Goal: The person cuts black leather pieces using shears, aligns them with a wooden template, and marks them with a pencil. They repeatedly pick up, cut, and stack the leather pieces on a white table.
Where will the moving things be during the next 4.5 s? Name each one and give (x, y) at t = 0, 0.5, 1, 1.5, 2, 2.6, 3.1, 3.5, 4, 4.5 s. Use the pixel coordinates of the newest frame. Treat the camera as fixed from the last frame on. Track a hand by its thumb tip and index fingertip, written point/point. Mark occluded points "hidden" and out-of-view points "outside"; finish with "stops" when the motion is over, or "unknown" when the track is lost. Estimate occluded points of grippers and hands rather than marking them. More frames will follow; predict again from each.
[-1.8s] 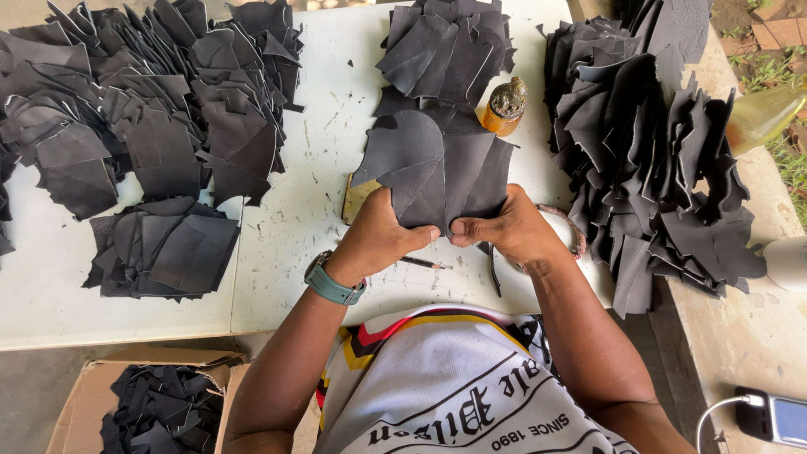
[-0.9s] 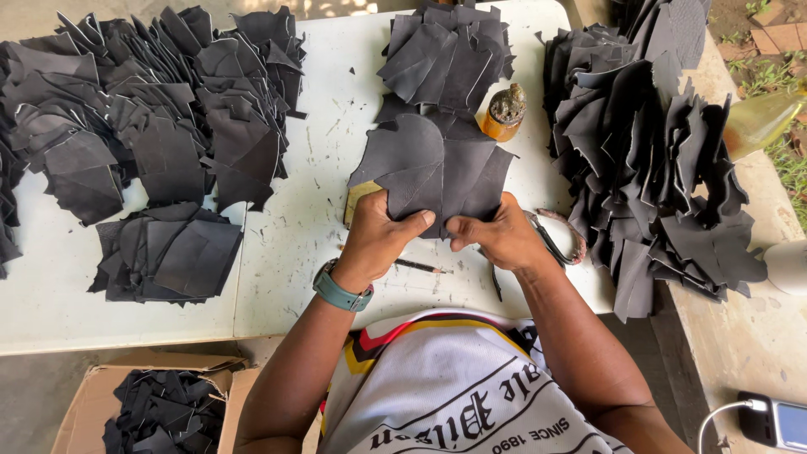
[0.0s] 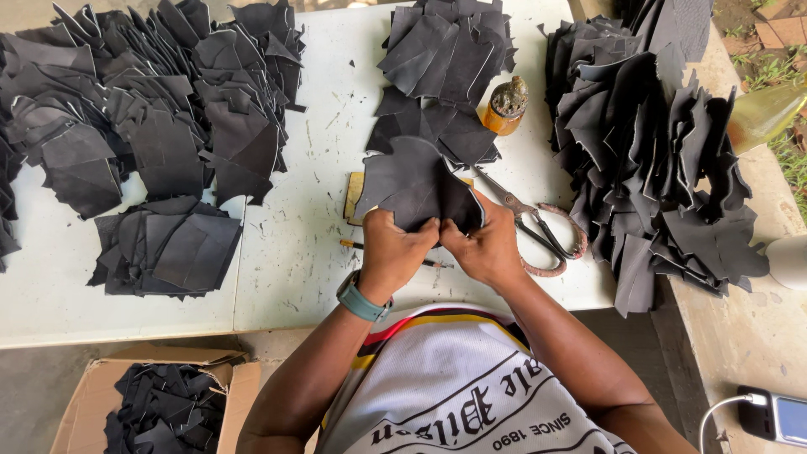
large black leather patchwork piece: (419, 187) (431, 224) (414, 150) (369, 142) (372, 98) (386, 109) (390, 124) (395, 131) (411, 157) (417, 183)
metal shears: (523, 214) (523, 214) (523, 214) (522, 219) (488, 212) (467, 212) (465, 211) (464, 209) (478, 214) (480, 216)
left hand: (435, 221)/(430, 218) (403, 233)/(409, 209) (404, 178)/(407, 166) (364, 174)/(360, 155) (366, 143)/(359, 129) (382, 150)/(376, 137) (385, 160)/(381, 150) (392, 166)/(388, 157) (410, 190)/(406, 181) (418, 211)/(418, 199)
right hand: (445, 225)/(450, 219) (461, 197)/(452, 184) (438, 215)/(442, 207) (542, 254)/(551, 228) (468, 235)/(471, 229) (446, 228)/(456, 239) (449, 237)/(457, 235) (449, 229)/(452, 238) (448, 217)/(452, 232) (450, 216)/(448, 219)

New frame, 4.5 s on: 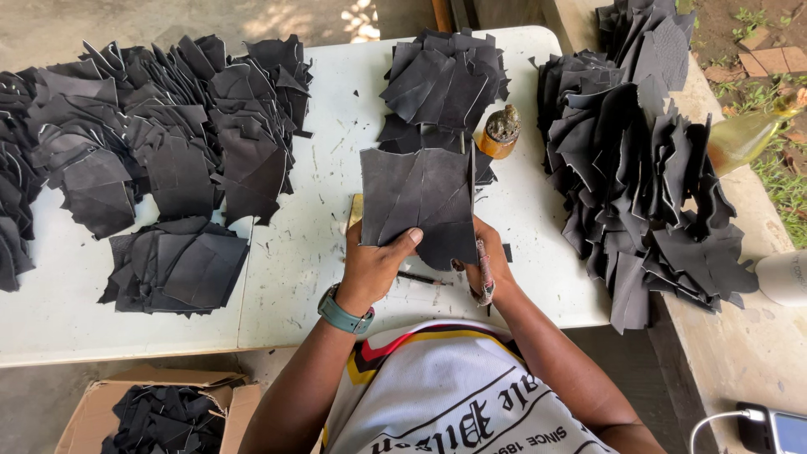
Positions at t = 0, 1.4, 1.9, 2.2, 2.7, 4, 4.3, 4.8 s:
large black leather patchwork piece: (417, 204) (433, 274) (441, 83) stops
metal shears: (477, 233) (527, 242) (527, 242) (509, 251) (523, 216) (539, 222) stops
rounded black leather piece: hidden hidden hidden hidden hidden (421, 150) (409, 170) (412, 188)
black leather offcut: hidden (421, 199) (421, 199) (431, 217) (458, 249) hidden hidden hidden
left hand: (419, 231)/(418, 220) (427, 237)/(440, 217) (383, 205)/(379, 184) (424, 231)/(432, 201) (456, 261)/(461, 254) (410, 177)/(405, 164) (390, 208)/(389, 201) (397, 247)/(387, 215)
right hand: (450, 236)/(448, 239) (462, 268)/(468, 224) (466, 94)/(509, 50) (493, 232)/(497, 201) (511, 220)/(517, 188) (454, 202)/(446, 180) (454, 200)/(443, 178) (412, 213)/(441, 164)

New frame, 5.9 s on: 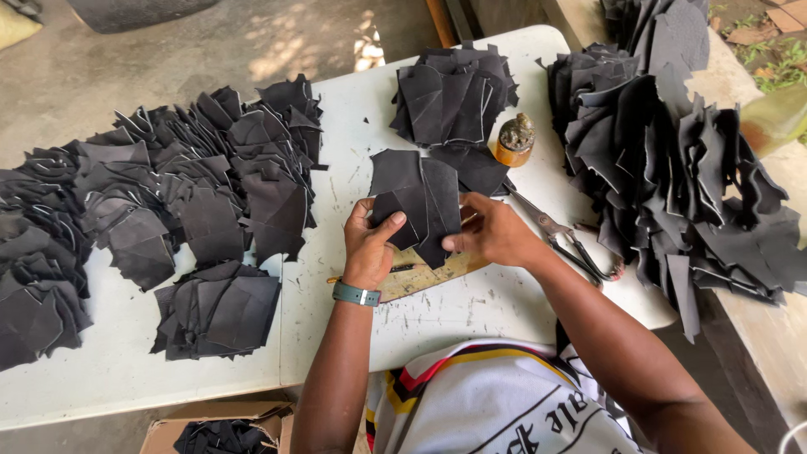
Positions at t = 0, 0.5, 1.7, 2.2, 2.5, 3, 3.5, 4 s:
yellow wooden template: (426, 269) (426, 269) (427, 265) (432, 257) (430, 247) (422, 259) stops
rounded black leather piece: (431, 204) (459, 199) (463, 244) (473, 236) (469, 228) (461, 235) stops
small angular black leather piece: (398, 216) (327, 233) (426, 214) (387, 187) stops
left hand: (398, 212)/(386, 200) (326, 238)/(312, 225) (436, 219)/(434, 214) (424, 233)/(412, 221) (427, 235)/(412, 213) (437, 215)/(434, 191) (427, 212)/(422, 203) (429, 213)/(421, 211)
right hand: (449, 247)/(457, 209) (465, 228)/(470, 218) (485, 214)/(471, 212) (481, 227)/(473, 207) (479, 221)/(471, 199) (473, 220)/(463, 202) (501, 184)/(460, 204) (503, 186)/(464, 207)

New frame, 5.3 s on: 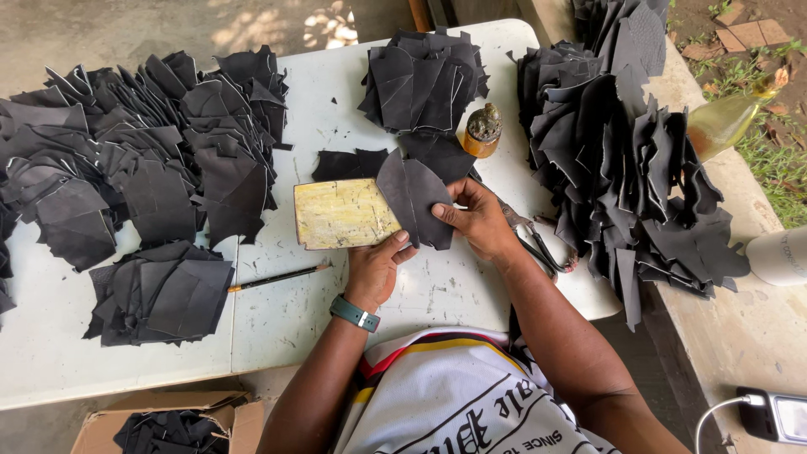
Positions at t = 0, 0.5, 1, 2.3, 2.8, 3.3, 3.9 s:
yellow wooden template: (353, 213) (355, 213) (353, 214) (346, 216) (345, 217) (345, 217) (377, 152)
rounded black leather piece: (415, 199) (417, 195) (416, 199) (412, 202) (412, 205) (412, 209) (456, 167)
left hand: (404, 234)/(396, 221) (403, 232)/(397, 219) (405, 232)/(395, 218) (400, 236)/(385, 214) (398, 237)/(383, 219) (396, 239)/(380, 218) (445, 261)/(436, 231)
right hand: (436, 207)/(441, 194) (438, 201)/(446, 198) (435, 204)/(446, 200) (442, 204)/(446, 203) (441, 206)/(446, 203) (485, 161)/(448, 171) (451, 189)/(450, 169)

